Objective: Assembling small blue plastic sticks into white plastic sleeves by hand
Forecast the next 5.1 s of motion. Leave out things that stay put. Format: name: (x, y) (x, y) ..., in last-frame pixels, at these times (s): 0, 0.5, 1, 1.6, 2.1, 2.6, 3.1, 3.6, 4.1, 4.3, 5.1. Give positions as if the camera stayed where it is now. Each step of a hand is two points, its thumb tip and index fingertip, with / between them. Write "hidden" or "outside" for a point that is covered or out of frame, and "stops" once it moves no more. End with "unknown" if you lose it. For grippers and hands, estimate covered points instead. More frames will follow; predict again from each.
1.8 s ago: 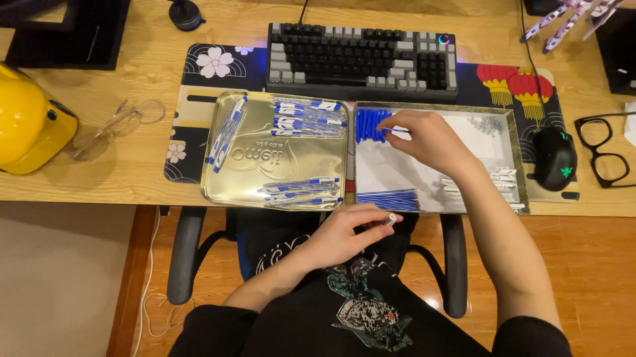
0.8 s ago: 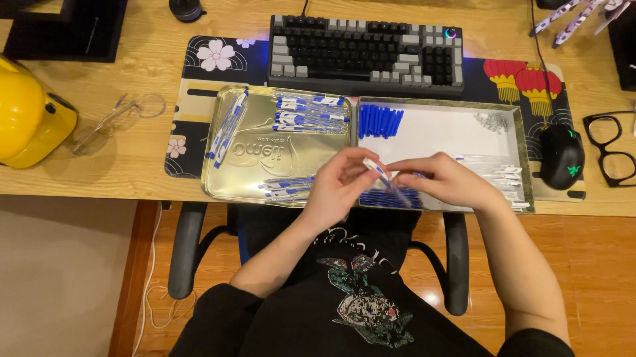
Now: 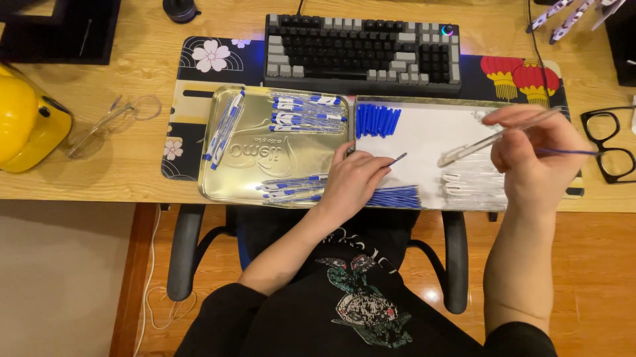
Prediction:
thin blue ink refill: (566, 152) (549, 114) (538, 89) (519, 101) (504, 180) (519, 178) (490, 161) (452, 172) (437, 177) (461, 193) (403, 213)
clear pen barrel with white clip: (492, 139) (426, 145) (545, 101) (527, 95) (499, 179) hidden hidden hidden hidden hidden hidden
clear pen barrel with white clip: (225, 134) (225, 134) (225, 134) (225, 134) (225, 134) (227, 127) (229, 121) (300, 170) (369, 187) (369, 188) (357, 182)
thin blue ink refill: (393, 162) (390, 156) (391, 185) (403, 191) hidden hidden hidden hidden hidden hidden hidden
left hand: (390, 173)/(392, 162) (385, 168)/(388, 159) (387, 187)/(388, 180) (397, 204)/(391, 190) (369, 193)/(374, 174) (256, 138)/(244, 120) (241, 133)/(231, 125) (319, 166)/(320, 151) (347, 190)/(352, 177) (344, 177)/(351, 168) (360, 190)/(359, 170)
right hand: (513, 126)/(505, 125) (407, 153)/(407, 153) (525, 96)/(539, 114) (525, 112)/(544, 122) (494, 192)/(493, 183) (501, 186)/(497, 177) (485, 168)/(470, 162) (437, 182)/(417, 173) (422, 177)/(407, 181) (450, 177)/(423, 161) (377, 194)/(366, 188)

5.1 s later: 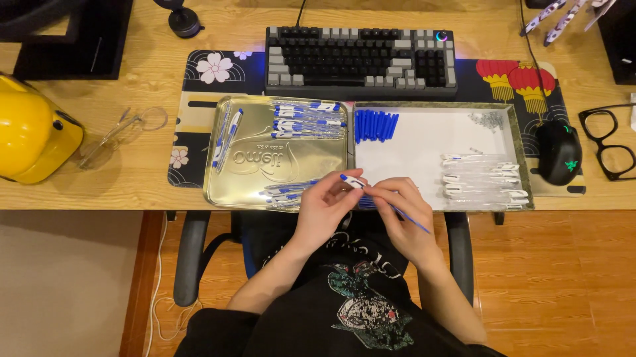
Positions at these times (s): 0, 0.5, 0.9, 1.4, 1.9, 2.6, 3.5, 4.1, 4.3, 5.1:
thin blue ink refill: (402, 213) (416, 207) (422, 218) (396, 140) (365, 127) hidden hidden (422, 158) (462, 133) (512, 127)
clear pen barrel with white clip: (358, 185) (364, 205) (373, 212) (384, 224) (385, 219) (402, 172) (410, 145) (412, 143) (459, 120) (503, 127)
thin blue ink refill: hidden hidden hidden hidden hidden hidden (386, 168) (384, 165) (393, 171) (401, 192)
short blue plastic plunger: hidden hidden (389, 206) (385, 130) (382, 128) (392, 127) (392, 127) (392, 127) hidden hidden
left hand: (360, 192)/(359, 173) (372, 208)/(368, 193) (382, 221)/(375, 204) (385, 225)/(391, 220) (383, 224)/(390, 217) (391, 171)/(386, 151) (384, 175)/(385, 168) (383, 173)/(384, 166) (383, 181)/(387, 176) (392, 204)/(394, 191)
right hand: (377, 195)/(366, 190) (404, 201)/(379, 200) (385, 207)/(382, 199) (390, 140)/(381, 125) (371, 134)/(368, 124) (423, 195)/(411, 166) (397, 163)/(394, 157) (395, 162)/(395, 156) (437, 140)/(437, 133) (499, 144)/(502, 143)

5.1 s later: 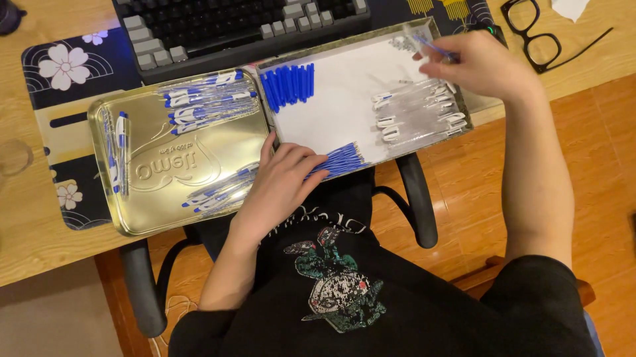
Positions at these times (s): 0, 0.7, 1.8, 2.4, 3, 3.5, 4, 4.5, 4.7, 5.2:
thin blue ink refill: (433, 47) (398, 57) (427, 45) (420, 84) (411, 44) outside (334, 189) (312, 204) (316, 196) (310, 217)
clear pen barrel with white clip: (122, 152) (122, 152) (116, 146) (248, 153) (234, 146) (241, 146) (280, 160) (271, 167) stops
left hand: (327, 176)/(326, 159) (245, 168)/(251, 155) (131, 160)/(110, 145) (249, 173)/(246, 145) (229, 164)/(228, 147) (222, 160)/(230, 151) (274, 173)/(274, 156) (269, 172)/(265, 155) (272, 177)/(267, 159) (270, 179)/(263, 162)
right hand: (423, 71)/(427, 68) (410, 80)/(412, 83) (423, 58)/(433, 67) (408, 71)/(384, 78) (401, 67)/(414, 73) outside/(487, 31) (313, 184)/(297, 175) (292, 194)/(276, 184) (298, 188)/(280, 180) (284, 200)/(266, 191)

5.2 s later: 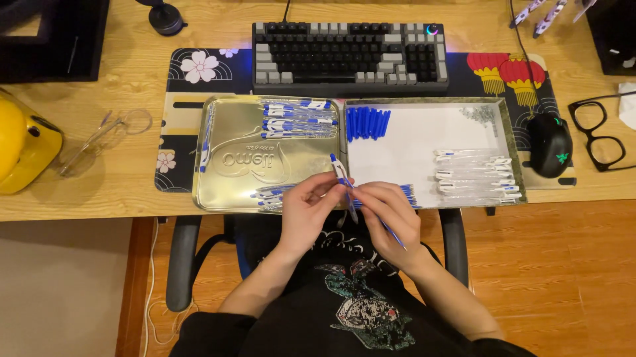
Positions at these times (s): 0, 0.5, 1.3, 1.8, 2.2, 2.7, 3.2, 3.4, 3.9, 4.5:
thin blue ink refill: (383, 223) (403, 197) (413, 202) (458, 224) (411, 124) (380, 118) (413, 167) (427, 188) (493, 152) (435, 183)
clear pen barrel with white clip: (345, 183) (348, 198) (359, 207) (383, 222) (389, 231) (386, 223) (353, 192) (374, 187) (451, 146) (433, 147)
short blue plastic plunger: hidden hidden (366, 201) (401, 215) (381, 131) (377, 130) (384, 130) stops
left hand: (344, 190)/(341, 174) (356, 206)/(354, 192) (361, 217)/(362, 202) (378, 232)/(378, 219) (382, 236)/(388, 229) (379, 234)/(385, 224) (350, 196)/(342, 161) (337, 182)/(341, 168) (362, 202)/(370, 194) (365, 190)/(373, 185)
right hand: (363, 203)/(353, 191) (384, 193)/(360, 197) (401, 200)/(374, 207) (413, 202)/(401, 205) (387, 133)/(383, 121) (364, 124)/(361, 117) (372, 227)/(360, 198) (396, 202)/(392, 185) (454, 144)/(446, 141) (397, 168)/(393, 166)

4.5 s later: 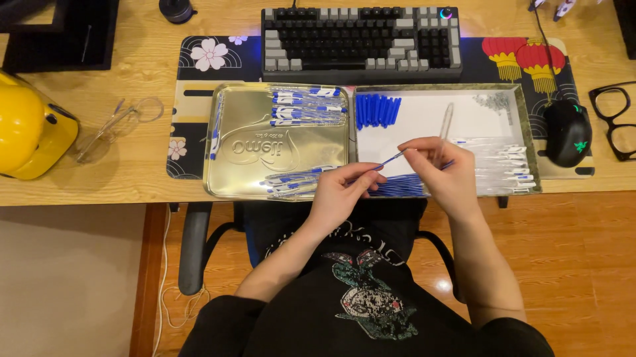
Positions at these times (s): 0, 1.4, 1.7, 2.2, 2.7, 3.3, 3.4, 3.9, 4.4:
thin blue ink refill: (446, 166) (558, 91) (543, 150) (523, 147) (497, 97) (517, 103) (517, 104) (502, 112) (478, 118)
clear pen barrel with white clip: (445, 129) (534, 74) (507, 152) hidden hidden hidden hidden hidden hidden
clear pen barrel with white clip: (217, 124) (217, 124) (217, 124) (217, 124) (217, 124) (217, 124) (217, 124) (219, 116) (237, 120)
thin blue ink refill: (387, 162) (407, 177) hidden hidden hidden hidden hidden hidden hidden
left hand: (375, 173)/(382, 168) (404, 198)/(398, 174) (384, 189)/(387, 163) (352, 168)/(353, 149) (342, 163)/(343, 147) (277, 144)/(266, 129) (273, 139)/(259, 121) (244, 140)/(231, 125) (227, 141)/(224, 123)
right hand: (407, 151)/(404, 148) (534, 83)/(542, 115) (515, 157)/(514, 154) (499, 155)/(505, 155) (483, 100)/(490, 99) (508, 104)/(508, 111) (506, 105)/(507, 112) (489, 112)/(489, 118) (472, 122)/(457, 119)

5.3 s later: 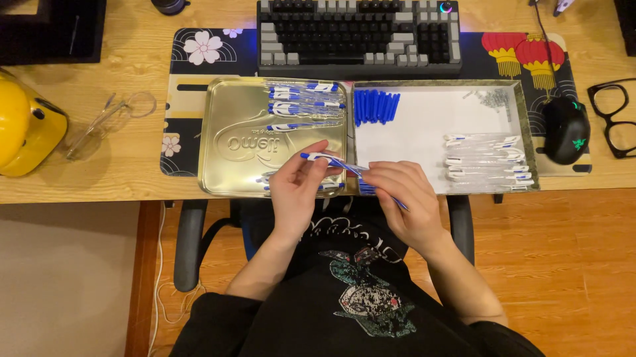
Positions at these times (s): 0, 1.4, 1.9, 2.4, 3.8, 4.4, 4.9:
thin blue ink refill: (378, 188) hidden (397, 189) (426, 149) hidden (537, 148) (475, 163)
clear pen barrel with white clip: (336, 163) (370, 204) (378, 205) (376, 217) (385, 181) (521, 132) (484, 128)
short blue plastic plunger: hidden (382, 197) (389, 198) (440, 144) (395, 110) stops
left hand: (324, 162)/(325, 144) (381, 214)/(372, 199) (383, 216)/(380, 200) (383, 217)/(389, 210) (357, 178)/(362, 164) (374, 193)/(379, 188) (373, 189)/(377, 179)
right hand: (379, 188)/(363, 175) (378, 198)/(375, 189) (387, 189)/(381, 179) (428, 148)/(428, 138) (412, 196)/(402, 174) (513, 133)/(499, 131) (442, 145)/(433, 147)

